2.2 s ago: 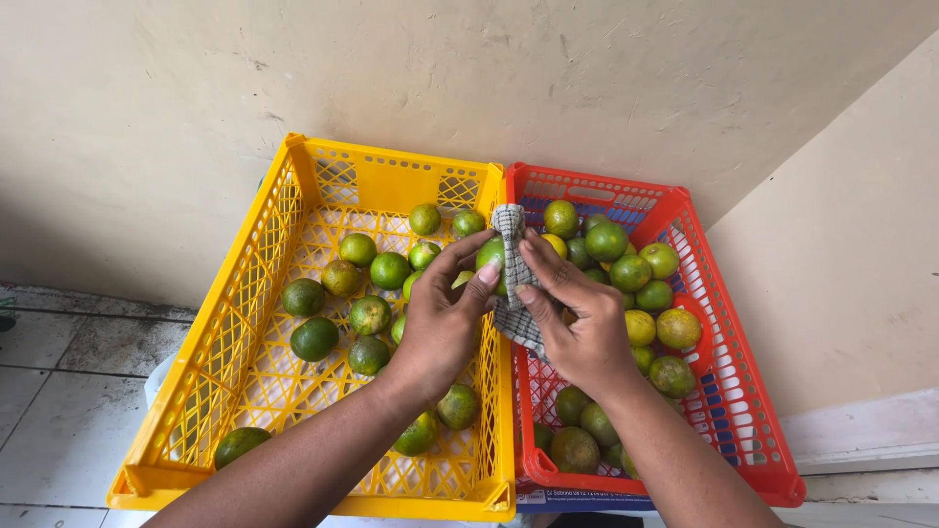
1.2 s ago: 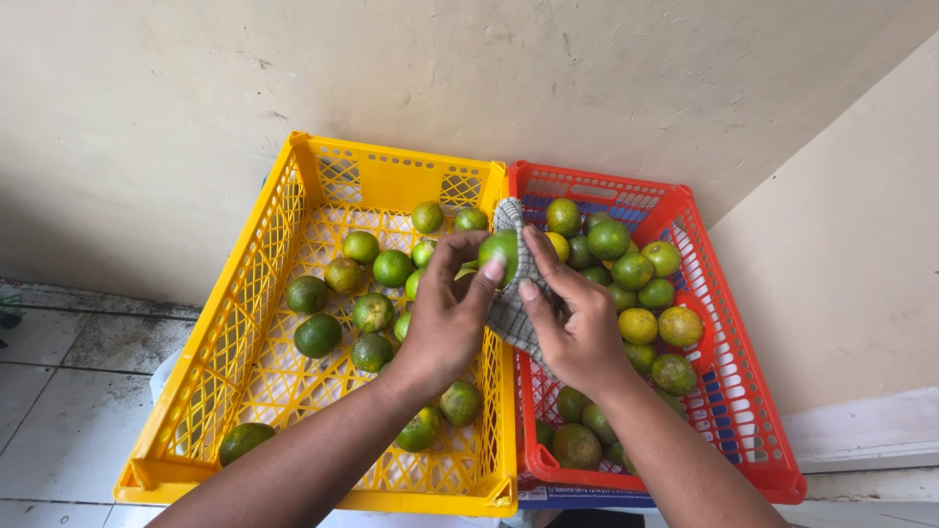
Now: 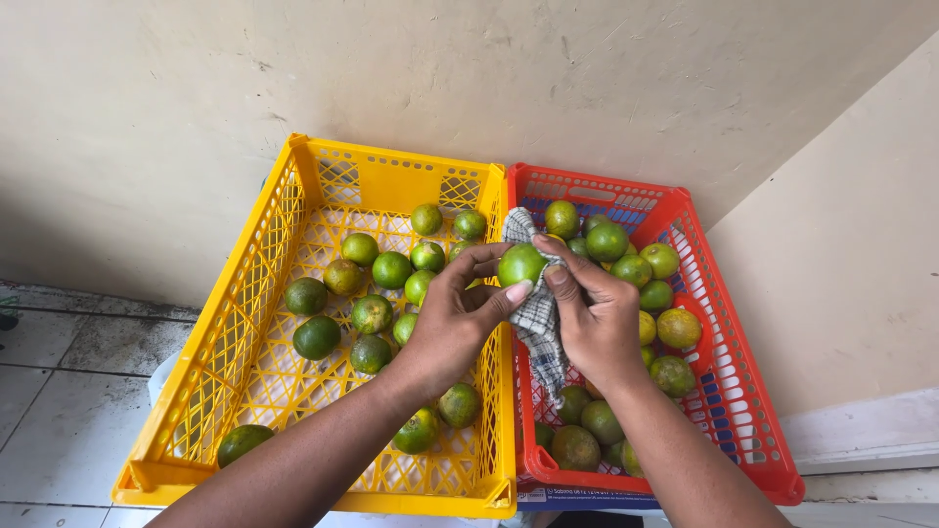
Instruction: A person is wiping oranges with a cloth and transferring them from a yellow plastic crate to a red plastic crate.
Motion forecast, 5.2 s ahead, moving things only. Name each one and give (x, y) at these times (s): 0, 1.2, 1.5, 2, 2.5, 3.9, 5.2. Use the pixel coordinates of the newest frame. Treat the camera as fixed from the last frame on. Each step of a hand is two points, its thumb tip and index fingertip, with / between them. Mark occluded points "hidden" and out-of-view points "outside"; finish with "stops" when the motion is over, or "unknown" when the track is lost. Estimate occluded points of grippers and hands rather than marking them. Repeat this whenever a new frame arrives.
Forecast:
checkered cloth: (538, 308) (532, 309) (526, 299) (522, 305) (526, 306) (523, 308) (519, 310)
green orange: (522, 268) (521, 267) (507, 270) (505, 277) (514, 266) (507, 265) (507, 270)
left hand: (521, 288)/(516, 252) (516, 286)/(521, 248) (491, 258)/(503, 249) (483, 250)/(496, 265) (509, 276)/(509, 248) (488, 253)/(499, 244) (482, 254)/(493, 254)
right hand: (542, 275)/(537, 240) (522, 302)/(536, 235) (512, 312)/(519, 254) (507, 317)/(519, 246) (514, 305)/(528, 240) (514, 306)/(521, 249) (509, 307)/(529, 234)

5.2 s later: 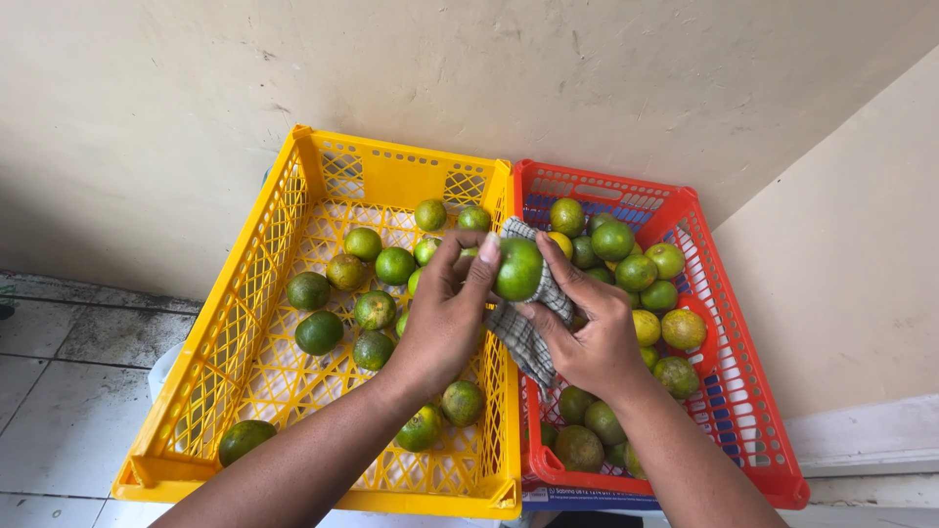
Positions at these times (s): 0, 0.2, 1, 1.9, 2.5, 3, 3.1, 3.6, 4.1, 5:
green orange: (516, 268) (529, 277) (529, 274) (527, 276) (529, 276) (527, 274) (533, 280) (525, 273) (525, 268) (532, 278)
left hand: (492, 252)/(502, 252) (524, 278)/(530, 263) (518, 275)/(528, 249) (529, 285)/(535, 256) (521, 278)/(537, 241) (527, 279)/(524, 253) (534, 292)/(534, 255) (522, 271)/(517, 251) (514, 265)/(515, 251) (517, 272)/(531, 253)
right hand: (518, 306)/(540, 233) (529, 303)/(549, 231) (526, 304)/(545, 236) (519, 311)/(544, 234) (544, 295)/(544, 234) (538, 289)/(544, 239) (552, 280)/(547, 237) (530, 300)/(543, 234) (534, 294)/(546, 237) (537, 299)/(541, 243)

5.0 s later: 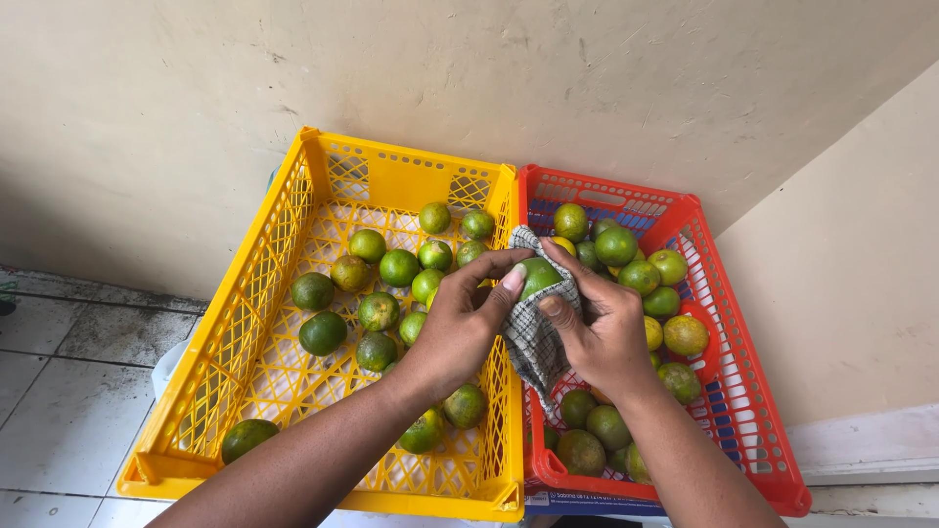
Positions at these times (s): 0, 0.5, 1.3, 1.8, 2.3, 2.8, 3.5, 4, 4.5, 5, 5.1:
left hand: (521, 274)/(534, 256) (511, 260)/(530, 270) (536, 290)/(535, 253) (538, 298)/(533, 260) (527, 286)/(532, 271) (521, 266)/(530, 269) (500, 260)/(526, 266) (532, 285)/(536, 239) (536, 299)/(541, 251) (528, 288)/(534, 265) (528, 289)/(540, 266)
right hand: (541, 301)/(544, 245) (538, 298)/(545, 243) (527, 312)/(546, 236) (519, 323)/(540, 242) (517, 327)/(537, 247) (523, 312)/(545, 241) (541, 297)/(543, 243) (554, 290)/(550, 242) (550, 290)/(551, 240) (531, 307)/(535, 256) (535, 299)/(539, 250)

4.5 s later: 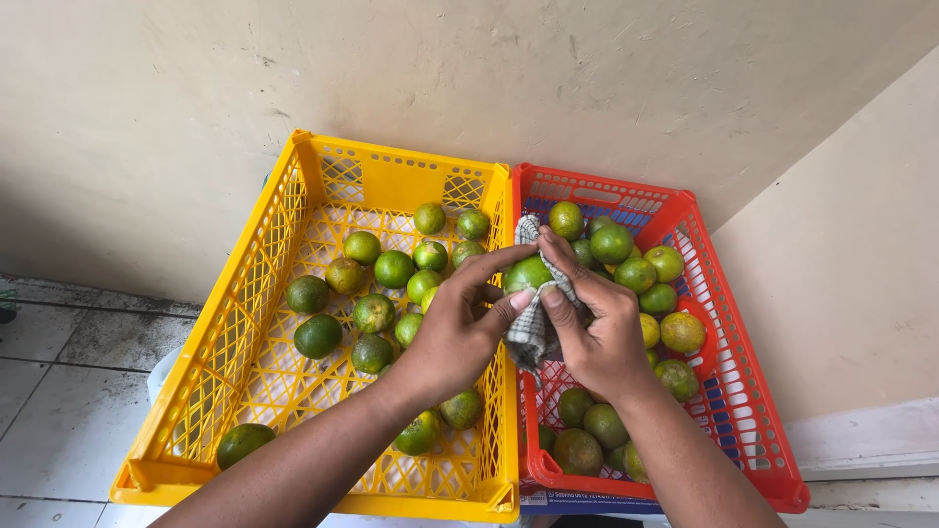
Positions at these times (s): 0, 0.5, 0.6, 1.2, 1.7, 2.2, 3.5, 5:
green orange: (528, 279) (520, 284) (521, 283) (522, 277) (506, 279) (513, 273) stops
left hand: (528, 298)/(532, 248) (520, 287)/(525, 263) (520, 287)/(531, 263) (523, 290)/(529, 250) (476, 251)/(501, 256) (500, 261)/(510, 251) (509, 269)/(519, 257) (508, 279)/(521, 245)
right hand: (541, 288)/(541, 238) (523, 305)/(526, 254) (526, 297)/(530, 248) (536, 291)/(537, 237) (520, 307)/(532, 241) (522, 306)/(535, 241) (543, 283)/(537, 244) (525, 300)/(534, 243)

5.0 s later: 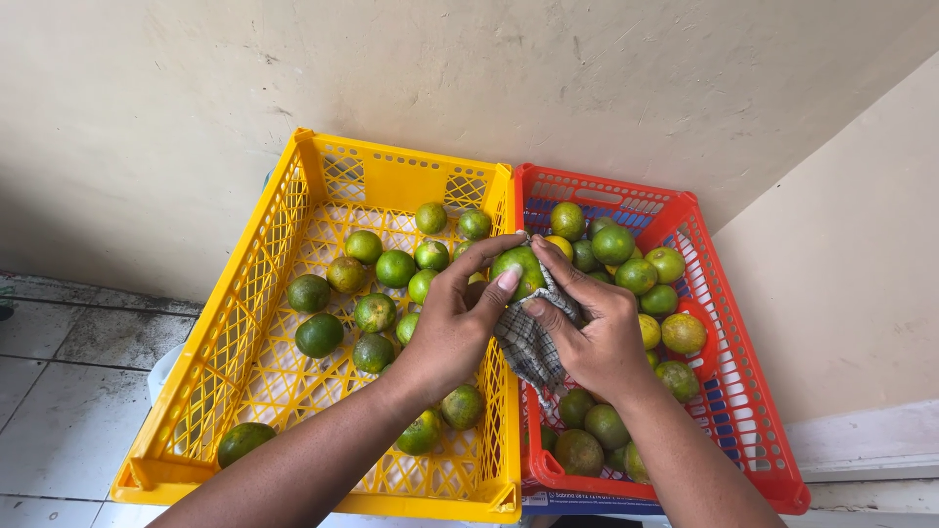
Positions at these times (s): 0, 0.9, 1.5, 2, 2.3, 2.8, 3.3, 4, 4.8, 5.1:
checkered cloth: (534, 323) (541, 323) (537, 323) (538, 326) (542, 321) (588, 321) (588, 365) (596, 429) (600, 351) (590, 339)
green orange: (518, 273) (524, 279) (521, 283) (526, 293) (521, 284) (498, 282) hidden hidden hidden hidden
green orange with a pale yellow patch: (544, 439) (544, 439) (544, 439) (544, 439) (544, 439) (544, 439) (544, 439) (549, 370) (553, 298) (553, 288)
left hand: (513, 280)/(525, 246) (529, 293)/(530, 259) (528, 289)/(530, 261) (537, 300)/(529, 264) (528, 288)/(525, 263) (512, 294)/(492, 249) (477, 361)/(478, 318) (500, 327)/(484, 300) (541, 312)/(515, 277) (552, 318)/(521, 270)
right hand: (529, 301)/(538, 244) (537, 291)/(537, 251) (536, 295)/(529, 259) (550, 290)/(527, 262) (549, 277)/(535, 261) (598, 250)/(595, 249) (548, 312)/(553, 302) (555, 437)/(548, 424) (548, 325)/(558, 281) (551, 310)/(560, 263)

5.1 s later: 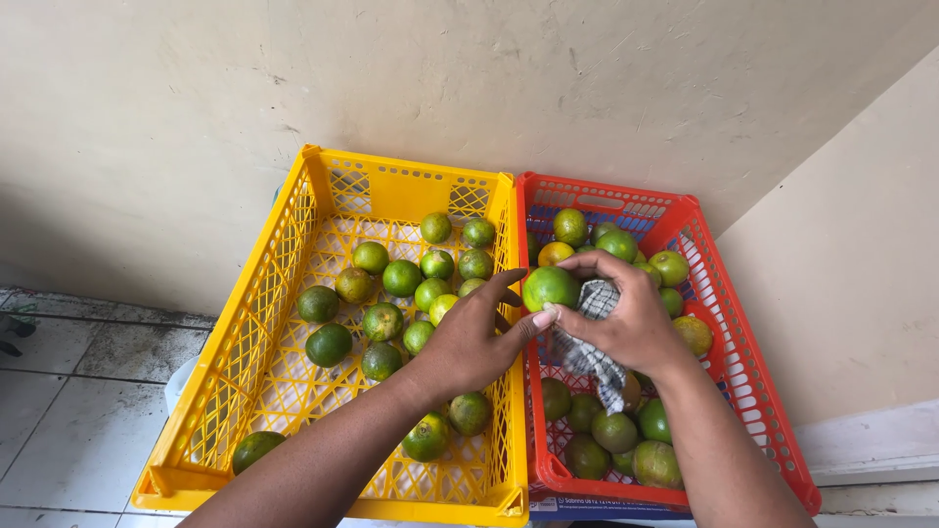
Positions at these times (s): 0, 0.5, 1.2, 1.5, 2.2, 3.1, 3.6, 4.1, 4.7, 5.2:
checkered cloth: (590, 340) (578, 346) (571, 278) (577, 290) (568, 321) (525, 309) (527, 312) (526, 310) (521, 310) (524, 297)
green orange with a pale yellow patch: (550, 290) (522, 277) (529, 291) (545, 312) (532, 291) (507, 269) (519, 269) (514, 267) (508, 266) (508, 261)
left hand: (551, 321)/(521, 274) (535, 287)/(523, 268) (547, 311)/(526, 279) (557, 355)/(537, 279) (554, 315)/(519, 270) (506, 277)/(504, 252) (520, 285)/(496, 242) (509, 275)/(506, 243) (508, 283)/(505, 245) (503, 276)/(500, 235)
right hand: (550, 313)/(559, 267) (563, 315)/(558, 256) (611, 299)/(602, 272) (576, 285)/(587, 272) (615, 363)/(571, 265) (519, 301)/(518, 258) (540, 286)/(539, 244) (533, 288)/(534, 244) (523, 296)/(522, 248) (530, 289)/(537, 244)

